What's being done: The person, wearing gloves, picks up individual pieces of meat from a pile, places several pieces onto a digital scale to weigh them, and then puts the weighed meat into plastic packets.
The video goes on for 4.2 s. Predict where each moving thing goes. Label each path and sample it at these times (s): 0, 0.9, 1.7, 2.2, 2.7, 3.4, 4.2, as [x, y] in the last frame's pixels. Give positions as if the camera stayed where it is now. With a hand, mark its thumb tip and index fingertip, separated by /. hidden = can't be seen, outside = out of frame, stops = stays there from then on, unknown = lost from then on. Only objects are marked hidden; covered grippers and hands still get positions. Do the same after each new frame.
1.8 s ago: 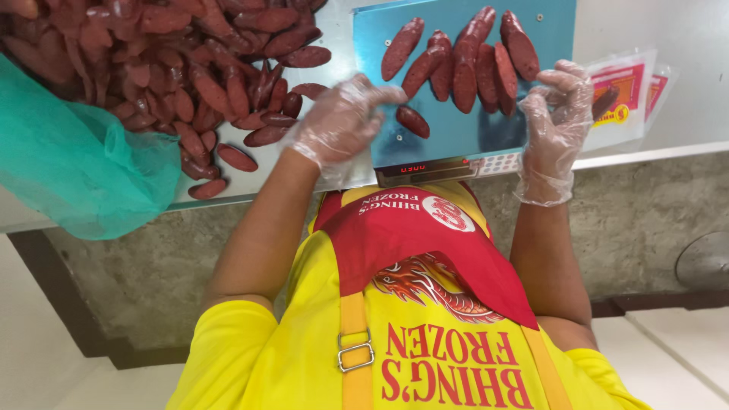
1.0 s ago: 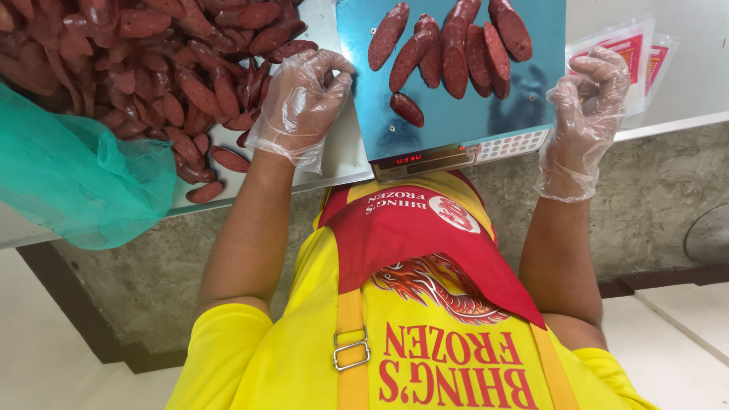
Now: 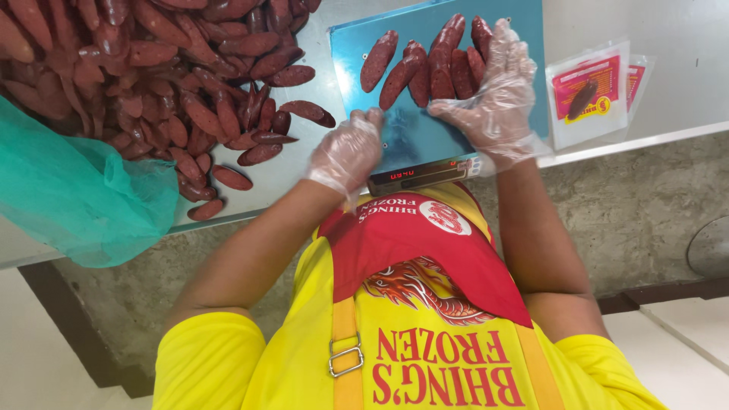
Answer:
large bunch of sausage slices: [439, 66] [441, 40] [410, 36] [385, 31] outside outside outside
left hand: [371, 135]/[369, 124] [420, 56]/[423, 18] [395, 59]/[397, 21] [364, 67]/[351, 35] outside outside [350, 312]/[343, 313]
right hand: [426, 114]/[502, 28] [454, 57]/[452, 33] [441, 26]/outside [441, 28]/outside [458, 23]/outside outside [494, 3]/outside

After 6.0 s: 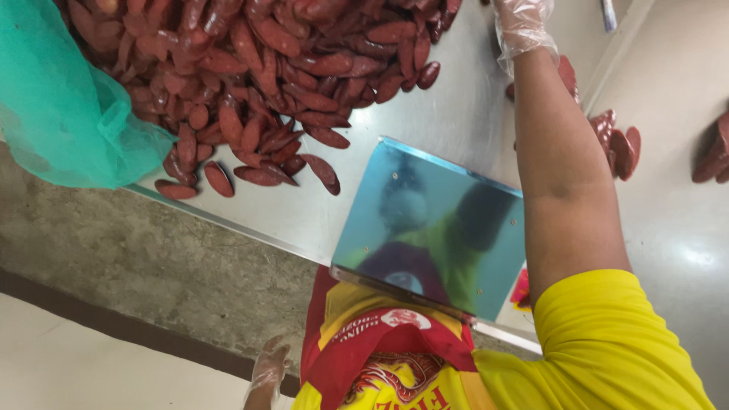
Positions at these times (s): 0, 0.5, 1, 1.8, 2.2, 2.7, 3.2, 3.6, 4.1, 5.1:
left hand: [290, 344]/[283, 334] [284, 329]/[277, 321] [276, 320]/[272, 311] [188, 219]/[196, 214] [192, 203]/[192, 201] [187, 201]/[191, 202] [140, 245]/[145, 245] [198, 253]/[202, 251] [261, 212]/[268, 190] [201, 172]/[210, 168]

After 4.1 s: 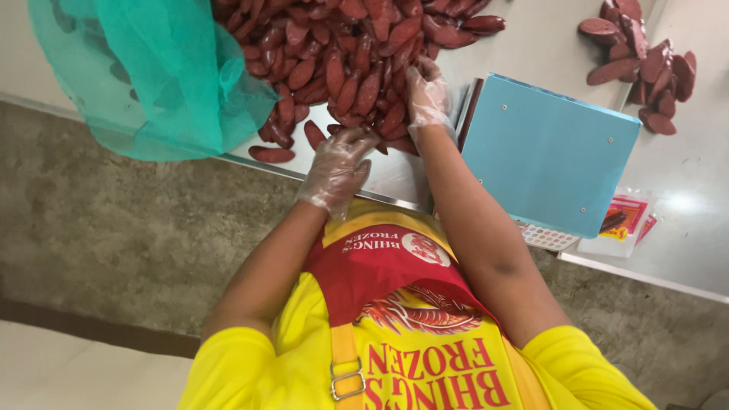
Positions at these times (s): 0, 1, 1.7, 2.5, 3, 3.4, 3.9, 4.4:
small stack of sausage slices: hidden [421, 120] [411, 102] [501, 145] [524, 153] [538, 153] stops
pair of sausage slices: hidden hidden hidden [378, 118] [367, 118] [434, 126] [507, 151] [507, 151]
left hand: [366, 159]/[371, 136] [307, 127]/[313, 123] [373, 101]/[379, 91] [378, 128]/[381, 107] [375, 115]/[370, 117] [418, 135]/[429, 127] [413, 66]/[422, 57] [314, 120]/[317, 117]
right hand: [412, 67]/[419, 57] [425, 118]/[438, 115] [401, 111]/[416, 104] [483, 156]/[491, 125] [506, 158]/[524, 131] [591, 190]/[594, 187] [580, 222]/[584, 222] [418, 185]/[419, 165]

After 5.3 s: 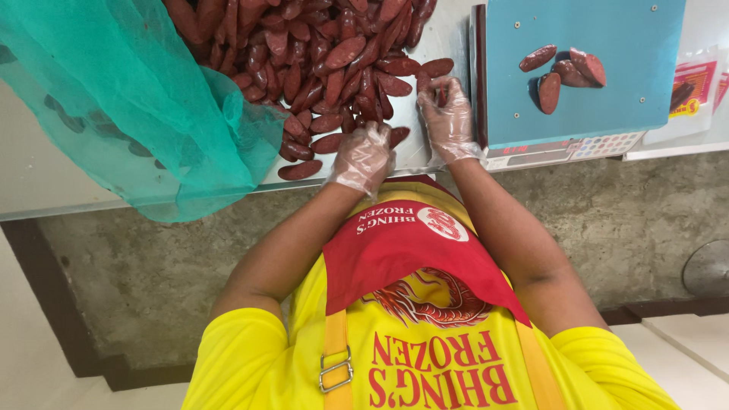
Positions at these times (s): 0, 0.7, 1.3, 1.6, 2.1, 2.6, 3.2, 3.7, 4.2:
handful of dark sausage slices: [433, 96] [363, 102] [464, 97] [565, 65] [568, 86] stops
few long sausage slices: [387, 139] [342, 149] [378, 88] [519, 56] [550, 26] stops
oval sausage slice: hidden hidden hidden hidden hidden hidden [332, 67] [343, 71] [525, 58]
left hand: [385, 156]/[384, 128] [363, 156]/[336, 134] [371, 100]/[376, 91] [510, 66]/[507, 55] [518, 26]/[516, 3] [323, 107]/[326, 109] [343, 80]/[322, 56] [351, 84]/[349, 77] [484, 39]/[475, 23]
right hand: [419, 98]/[429, 89] [343, 102]/[360, 87] [459, 77]/[459, 79] [540, 73]/[558, 47] [629, 133]/[663, 116] [715, 135]/outside [657, 116]/[665, 101] [652, 156]/[672, 144] [635, 164]/[666, 155]

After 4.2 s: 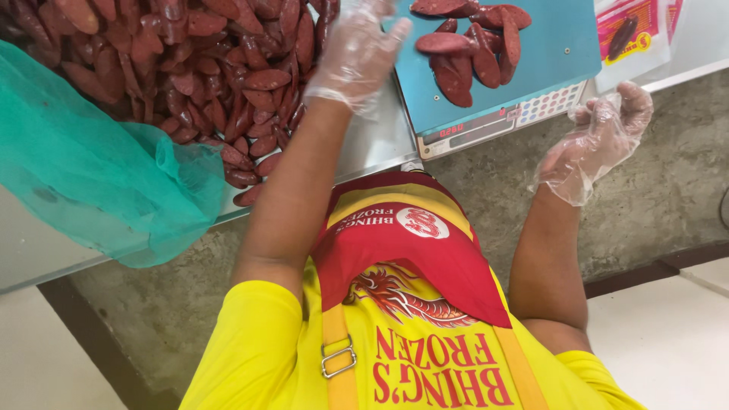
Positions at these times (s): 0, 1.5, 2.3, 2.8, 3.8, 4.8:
left hand: [403, 26]/[392, 12] [356, 52]/[329, 14] [219, 74]/[205, 67] [259, 83]/[260, 83] [347, 107]/[335, 81] [308, 81]/[305, 76]
right hand: [600, 107]/[629, 89] [577, 108]/[598, 97] [564, 96]/[582, 83] [561, 64]/[585, 47] [559, 94]/[582, 76] [570, 103]/[591, 88]

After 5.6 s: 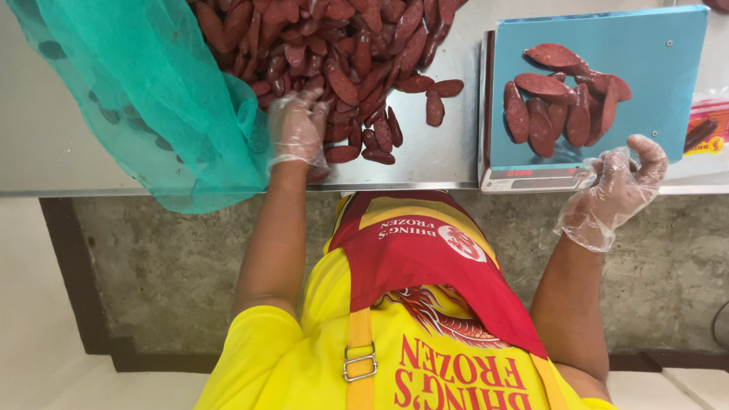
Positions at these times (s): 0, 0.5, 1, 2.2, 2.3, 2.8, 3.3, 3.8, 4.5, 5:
oval sausage slice: [544, 87] [544, 87] [544, 87] [544, 87] [544, 87] [548, 97] [701, 126] [563, 164] [413, 159] [394, 144]
long sausage slice: hidden hidden hidden [360, 88] [359, 88] [429, 84] [590, 92] stops
left hand: [318, 104]/[319, 92] [329, 103]/[327, 99] [331, 123]/[314, 107] [336, 109]/[332, 97] [335, 111]/[329, 98] [391, 99]/[388, 89] [496, 72]/[480, 58] [410, 156]/[415, 147] [416, 159]/[428, 152] [395, 134]/[406, 142]
right hand: [611, 158]/[634, 146] [599, 151]/[623, 139] [609, 157]/[636, 148] [634, 157]/[662, 148] [645, 153]/[676, 143] [544, 109]/[551, 81] [684, 139]/[684, 119] [564, 169]/[561, 163] [421, 175]/[414, 165] [480, 141]/[481, 128]

